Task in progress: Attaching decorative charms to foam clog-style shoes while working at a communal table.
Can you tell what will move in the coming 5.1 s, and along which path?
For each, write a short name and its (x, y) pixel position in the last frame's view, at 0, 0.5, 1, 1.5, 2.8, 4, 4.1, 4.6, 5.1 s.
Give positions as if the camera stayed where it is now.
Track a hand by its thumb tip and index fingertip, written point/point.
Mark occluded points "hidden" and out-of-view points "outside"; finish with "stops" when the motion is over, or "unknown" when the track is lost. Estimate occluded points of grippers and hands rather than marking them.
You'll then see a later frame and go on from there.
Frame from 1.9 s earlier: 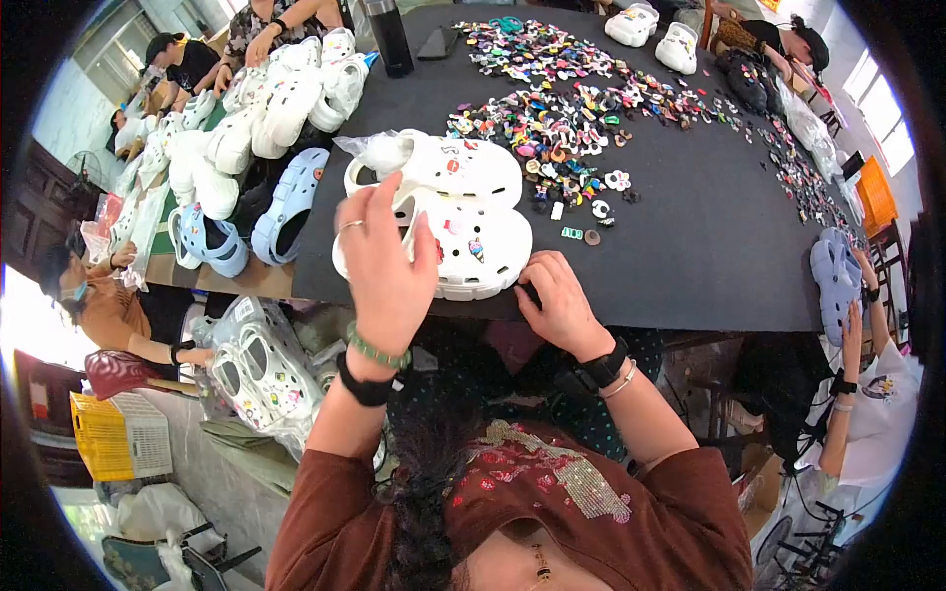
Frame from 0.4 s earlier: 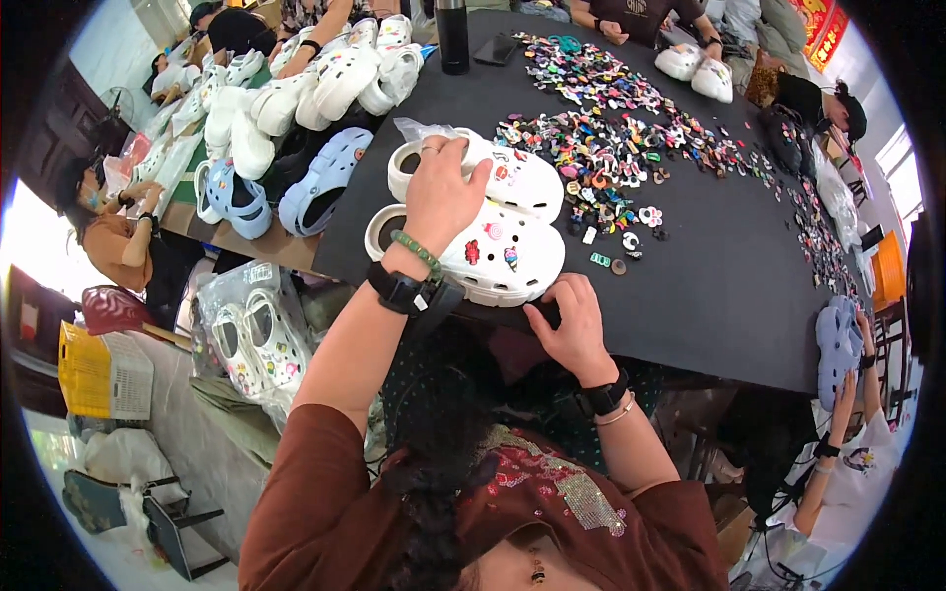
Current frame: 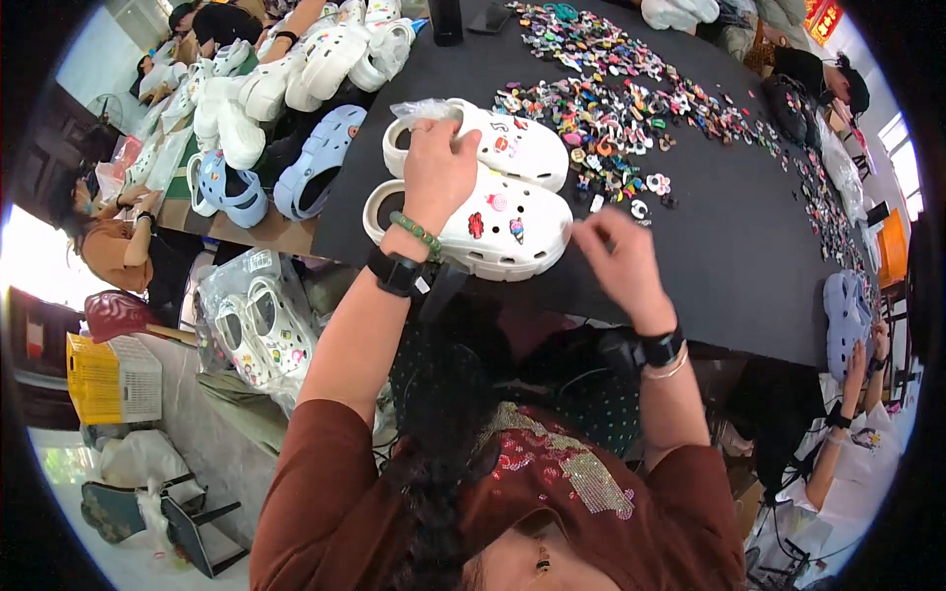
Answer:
small pink charm: (522, 126) (522, 148) (519, 148) (517, 145) (608, 120) hidden hidden hidden hidden
right hand: (574, 233)/(588, 234) (515, 173)/(536, 145) (511, 160)/(531, 145) (513, 154)/(528, 144) (609, 117)/(612, 134) (515, 243)/(536, 219) (517, 234)/(535, 216) (527, 226)/(524, 220) (573, 173)/(582, 192)

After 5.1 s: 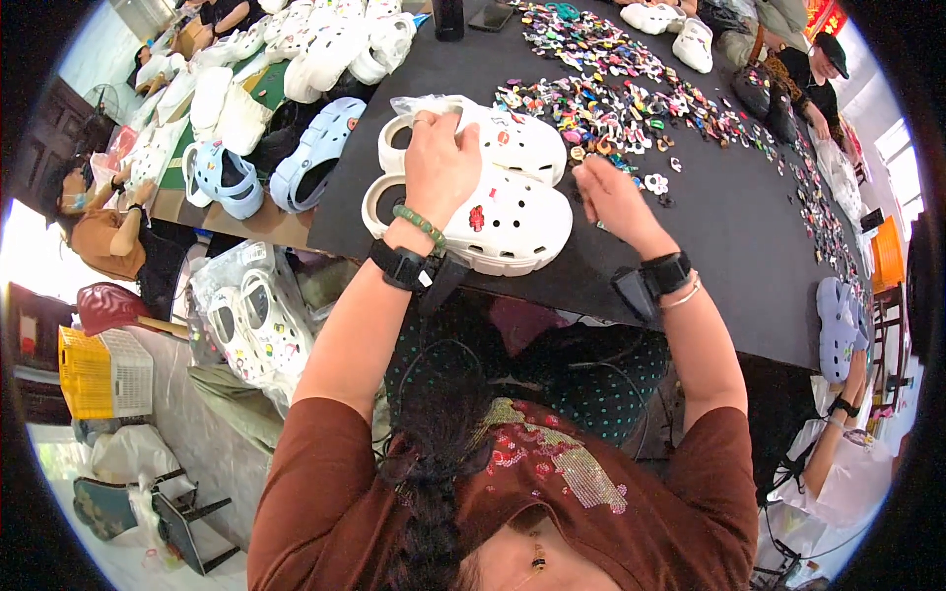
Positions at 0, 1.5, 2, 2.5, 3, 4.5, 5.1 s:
left hand: (473, 130)/(457, 128) (466, 147)/(458, 146) (469, 145)/(460, 147) (468, 148)/(460, 149) (473, 146)/(464, 145) (470, 144)/(455, 155) (471, 144)/(456, 155)
right hand: (574, 169)/(582, 188) (642, 228)/(648, 220) (638, 218)/(649, 210) (537, 145)/(537, 109) (523, 131)/(524, 118) (512, 117)/(514, 115) (507, 112)/(515, 112)

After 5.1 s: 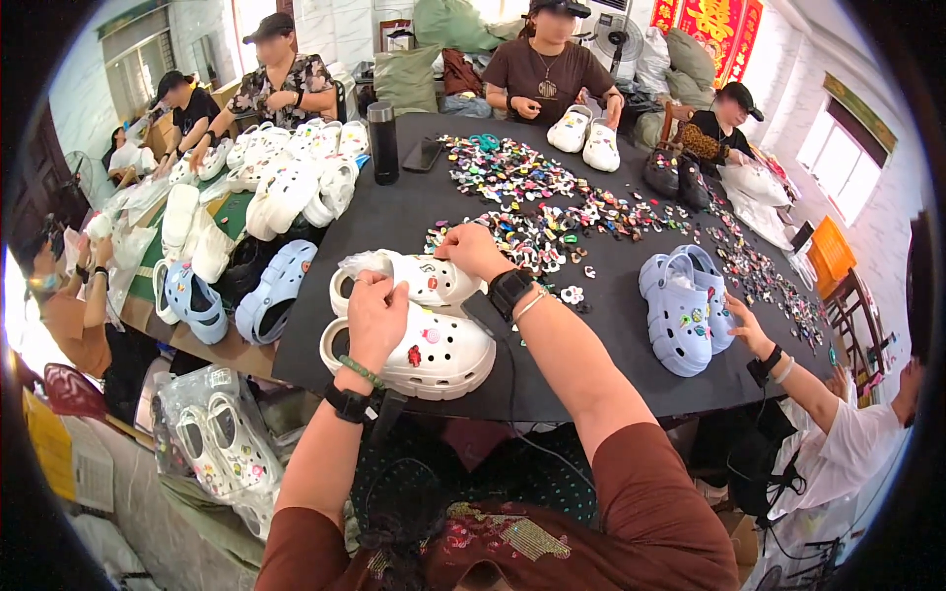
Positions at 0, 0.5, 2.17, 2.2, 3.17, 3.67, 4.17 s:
red lips charm: (439, 257) (443, 238) hidden hidden hidden hidden hidden
white clog with charms: (290, 195) (290, 195) (290, 195) (290, 195) (238, 179) (210, 204) (210, 204)
white clog stuffed with plastic: (334, 188) (334, 188) (334, 188) (334, 188) (334, 188) (325, 189) (314, 171)
left hand: (405, 288)/(393, 298) (405, 291)/(394, 301) (298, 232)/(280, 195) (296, 231)/(278, 190) (249, 218)/(256, 193) (306, 187)/(286, 196) (312, 212)/(300, 208)
right hand: (435, 253)/(442, 252) (436, 239)/(445, 249) (601, 336)/(602, 327) (601, 337)/(601, 328) (599, 347)/(600, 339) (597, 343)/(598, 336) (602, 349)/(603, 342)

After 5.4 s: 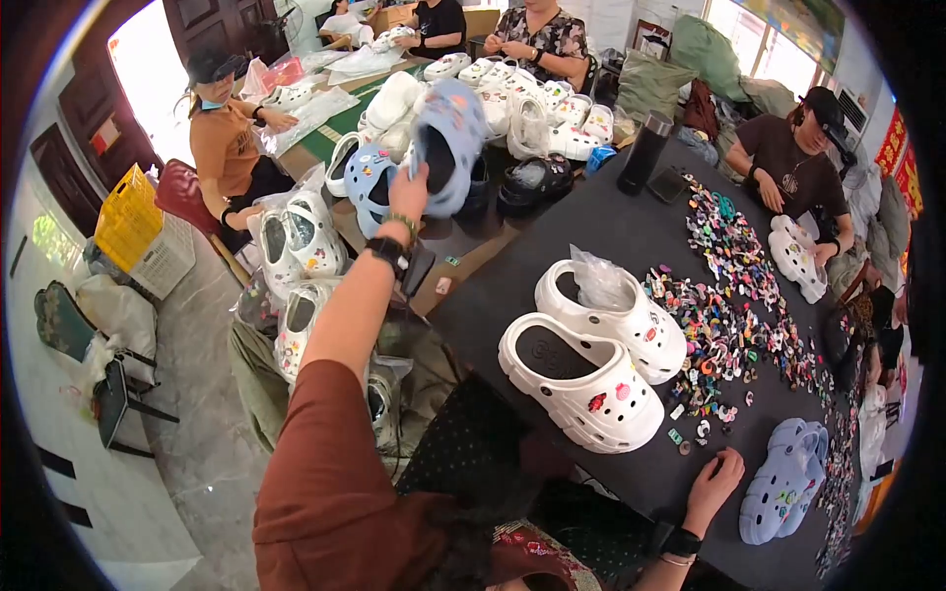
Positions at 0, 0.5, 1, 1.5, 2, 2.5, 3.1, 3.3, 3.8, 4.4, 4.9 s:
pair of white clogs with red charms: (594, 355) (594, 355) (594, 355) (594, 355) (594, 355) (602, 349) (595, 339) (596, 341) (564, 156) (486, 120) hidden
light blue clog: (446, 145) (409, 137) (424, 154) (424, 154) (424, 154) (424, 154) (424, 154) (424, 154) hidden hidden hidden
left hand: (424, 164)/(416, 167) (442, 164)/(416, 165) (548, 339)/(578, 295) (542, 327)/(550, 298) (553, 330)/(558, 301) (563, 340)/(550, 323) (583, 345)/(568, 322) (585, 351)/(569, 331) (555, 155)/(528, 155) (480, 186)/(465, 175) (357, 260)/(353, 253)

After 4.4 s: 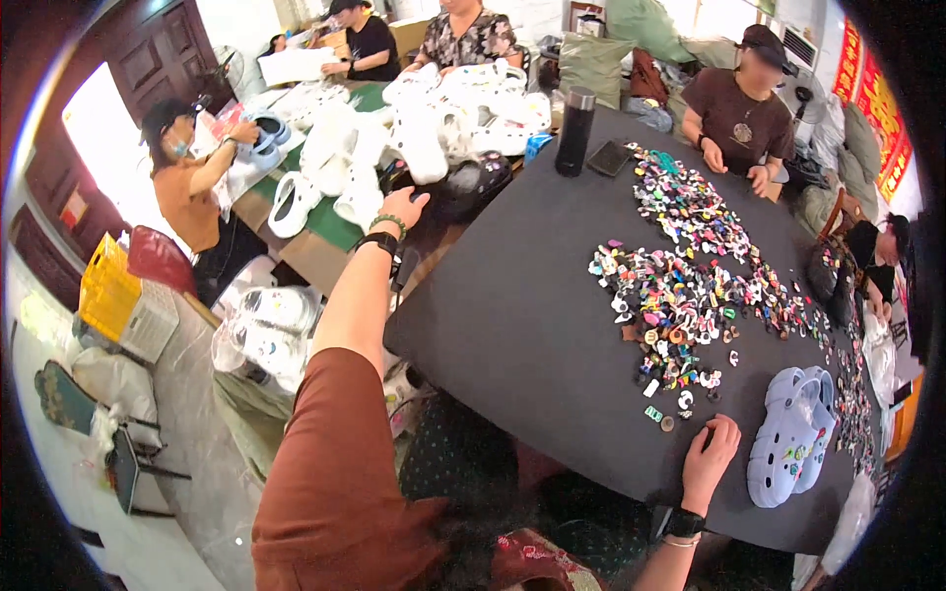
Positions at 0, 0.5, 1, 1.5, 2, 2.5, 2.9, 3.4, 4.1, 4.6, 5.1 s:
pair of white clogs with colorful charms: (365, 377) (365, 377) (365, 377) (365, 377) (365, 377) (373, 364) (379, 385) (325, 368) (527, 307) (551, 374) (555, 345)
clear plastic bag with barcode: (365, 378) (365, 378) (365, 378) (365, 378) (365, 378) (373, 364) (379, 385) (326, 363) (531, 314) (554, 378) (561, 354)
left hand: (426, 195)/(412, 188) (319, 288)/(316, 283) (436, 371)/(428, 354) (407, 356)/(396, 340) (432, 346)/(425, 331) (432, 338)/(428, 322) (376, 333)/(374, 330) (281, 348)/(279, 347) (429, 244)/(450, 235) (558, 346)/(590, 319) (449, 318)/(438, 282)
right hand: (708, 432)/(713, 427) (716, 421)/(721, 413) (722, 435)/(726, 428) (704, 428)/(710, 421) (706, 433)/(713, 426) (709, 436)/(716, 428) (703, 426)/(709, 419) (701, 427)/(707, 421) (705, 423)/(712, 417) (707, 423)/(712, 417) (638, 418)/(642, 415)

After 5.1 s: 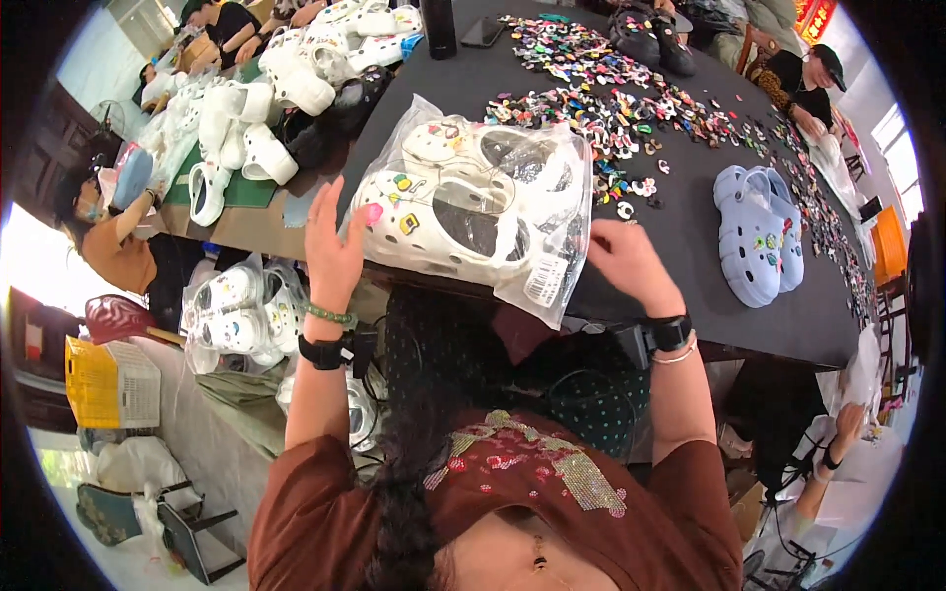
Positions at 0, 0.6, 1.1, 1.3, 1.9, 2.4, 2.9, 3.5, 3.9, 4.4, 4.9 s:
pair of white clogs with colorful charms: (470, 199) (463, 197) (460, 193) (462, 194) (472, 203) (493, 235) (540, 217) (499, 193) stops
clear plastic bag with barcode: (480, 207) (480, 200) (476, 198) (475, 199) (485, 207) (502, 234) (348, 262) (338, 227) (362, 213) (290, 237) (280, 251)
left hand: (361, 210)/(341, 183) (375, 221)/(361, 198) (375, 220)/(361, 198) (377, 222)/(360, 201) (352, 208)/(352, 201) (378, 219)/(389, 214) (215, 265)/(221, 255) (340, 283)/(312, 266) (375, 272)/(362, 249) (258, 271)/(229, 265) (234, 281)/(235, 269)
right hand: (581, 243)/(585, 241) (514, 214)/(524, 182) (531, 245)/(493, 180) (536, 243)/(492, 209) (541, 220)/(529, 209) (581, 254)/(569, 248) (604, 245)/(613, 240) (532, 225)/(531, 218) (538, 250)/(535, 198) (634, 229)/(637, 217) (626, 245)/(626, 238)

